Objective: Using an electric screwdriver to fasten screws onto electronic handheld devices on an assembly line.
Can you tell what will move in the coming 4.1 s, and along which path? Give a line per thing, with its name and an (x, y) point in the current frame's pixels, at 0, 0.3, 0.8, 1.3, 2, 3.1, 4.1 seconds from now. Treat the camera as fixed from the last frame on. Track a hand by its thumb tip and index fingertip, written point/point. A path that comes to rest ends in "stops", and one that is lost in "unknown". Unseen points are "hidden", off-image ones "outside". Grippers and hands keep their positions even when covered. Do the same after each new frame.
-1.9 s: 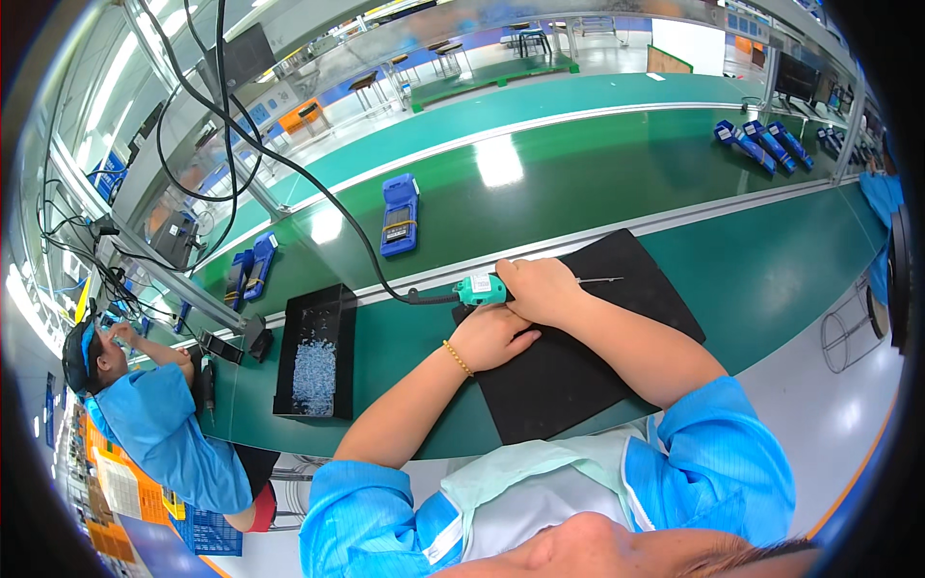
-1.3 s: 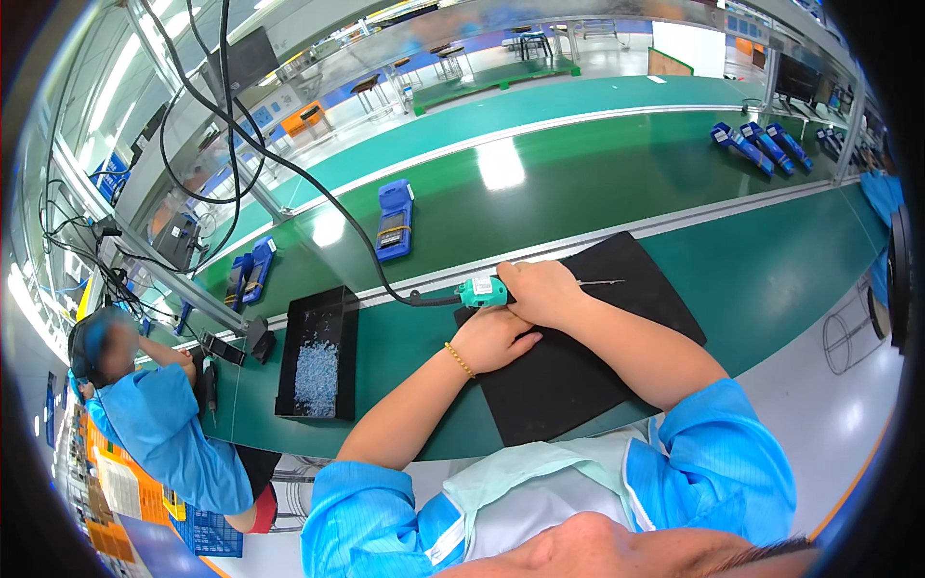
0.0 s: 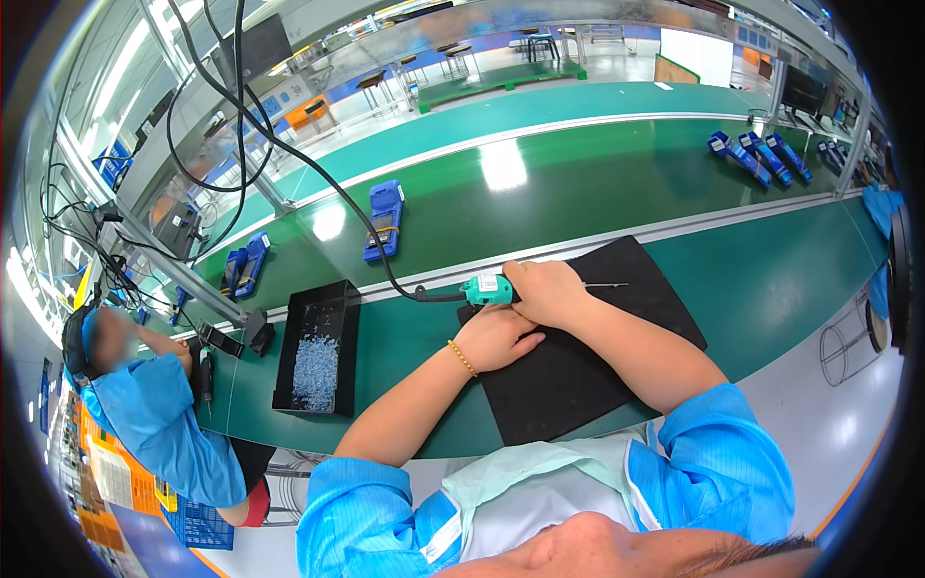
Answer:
green and black electric screwdriver: (504, 290) (504, 290) (505, 289) (506, 291) (526, 264) (529, 255) (540, 277)
left hand: (538, 340)/(536, 331) (537, 340)/(535, 330) (537, 339)/(535, 331) (539, 342)/(536, 333) (448, 379)/(446, 370) (489, 470)/(499, 447) (559, 337)/(564, 333)
right hand: (514, 297)/(518, 278) (513, 297)/(518, 280) (515, 297)/(519, 278) (516, 299)/(520, 280) (532, 273)/(524, 247) (537, 263)/(524, 236) (548, 281)/(536, 257)

